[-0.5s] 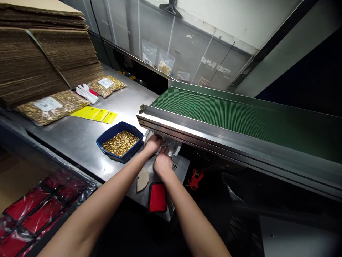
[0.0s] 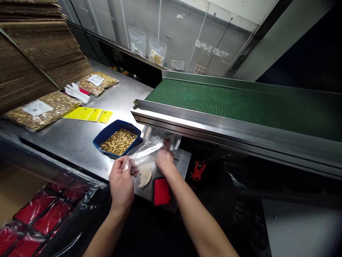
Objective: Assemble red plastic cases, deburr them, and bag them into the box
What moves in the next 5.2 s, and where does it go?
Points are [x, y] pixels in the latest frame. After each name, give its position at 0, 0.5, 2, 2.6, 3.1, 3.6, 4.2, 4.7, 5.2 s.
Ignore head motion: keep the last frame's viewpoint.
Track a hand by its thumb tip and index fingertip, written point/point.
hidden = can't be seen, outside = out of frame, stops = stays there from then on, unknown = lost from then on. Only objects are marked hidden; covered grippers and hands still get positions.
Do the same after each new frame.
red and black plastic case: [161, 191] [161, 191] [161, 191] [164, 191] [153, 246] [168, 233] [162, 232] [166, 253] [164, 249]
clear plastic bag: [143, 154] [157, 192] [196, 211] [136, 242] [145, 229] [159, 222] [168, 227] [172, 249] [168, 251]
left hand: [131, 159]/[131, 160] [148, 188]/[145, 189] [189, 207]/[182, 215] [133, 229]/[121, 246] [142, 220]/[135, 235] [150, 233]/[153, 231] [179, 241]/[183, 241] outside/[180, 232] outside/[168, 219]
right hand: [159, 152]/[161, 141] [182, 214]/[178, 206] [205, 224]/[207, 231] [167, 201]/[162, 203] outside [172, 248]/[172, 252] [175, 239]/[173, 246] [176, 229]/[167, 252] [185, 244]/[183, 254]

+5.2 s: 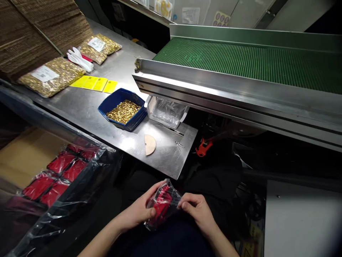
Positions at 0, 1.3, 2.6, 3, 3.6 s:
red and black plastic case: [161, 203] outside hidden hidden hidden
clear plastic bag: [165, 204] outside hidden hidden hidden
small brass insert: hidden hidden hidden [121, 107] [138, 121]
left hand: [155, 211]/[167, 182] outside/[18, 193] [131, 112]/[129, 111] [127, 108]/[124, 108] [140, 121]/[140, 118]

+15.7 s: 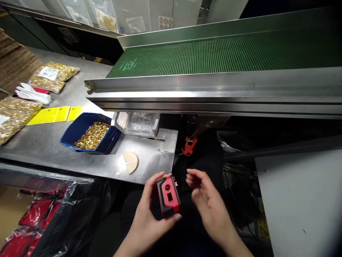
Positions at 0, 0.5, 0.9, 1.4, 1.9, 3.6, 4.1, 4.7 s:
red and black plastic case: [169, 196] [155, 219] [153, 216] [148, 186] [137, 192] [158, 236] [157, 235] [155, 234]
left hand: [177, 214]/[163, 176] [126, 206]/[162, 178] [135, 190]/[168, 181] [133, 184]/[149, 178] [129, 189]/[144, 181] [136, 248]/[165, 218] [135, 237]/[172, 216] [134, 233]/[169, 215]
right hand: [190, 193]/[188, 173] [187, 203]/[182, 187] [187, 203]/[179, 201] [177, 171]/[174, 167] [143, 204]/[134, 179] [162, 185]/[156, 200] [164, 182]/[161, 197] [162, 181]/[155, 194]

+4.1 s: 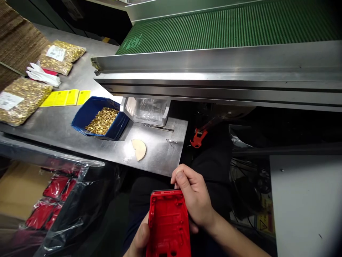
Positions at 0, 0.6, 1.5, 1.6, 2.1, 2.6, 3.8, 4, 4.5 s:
red and black plastic case: [168, 224] [166, 223] [166, 220] [166, 219] [169, 219] [168, 218] [161, 233] [167, 226] [171, 227]
small metal deburring tool: [172, 141] [172, 141] [172, 141] [172, 141] [172, 141] [172, 141] [175, 147] [175, 181] [168, 204]
left hand: [147, 225]/[183, 207] [145, 220]/[179, 206] [147, 215]/[179, 198] [147, 213]/[180, 198] [151, 212]/[181, 199] [147, 210]/[174, 208] [147, 225]/[164, 194] [157, 224]/[168, 192] [168, 227]/[173, 190]
right hand: [176, 173]/[171, 187] [173, 171]/[165, 183] [176, 169]/[171, 181] [177, 169]/[170, 180] [179, 169]/[170, 176] [178, 167]/[169, 175] [173, 151]/[173, 151] [178, 185]/[177, 181] [171, 214]/[167, 207]

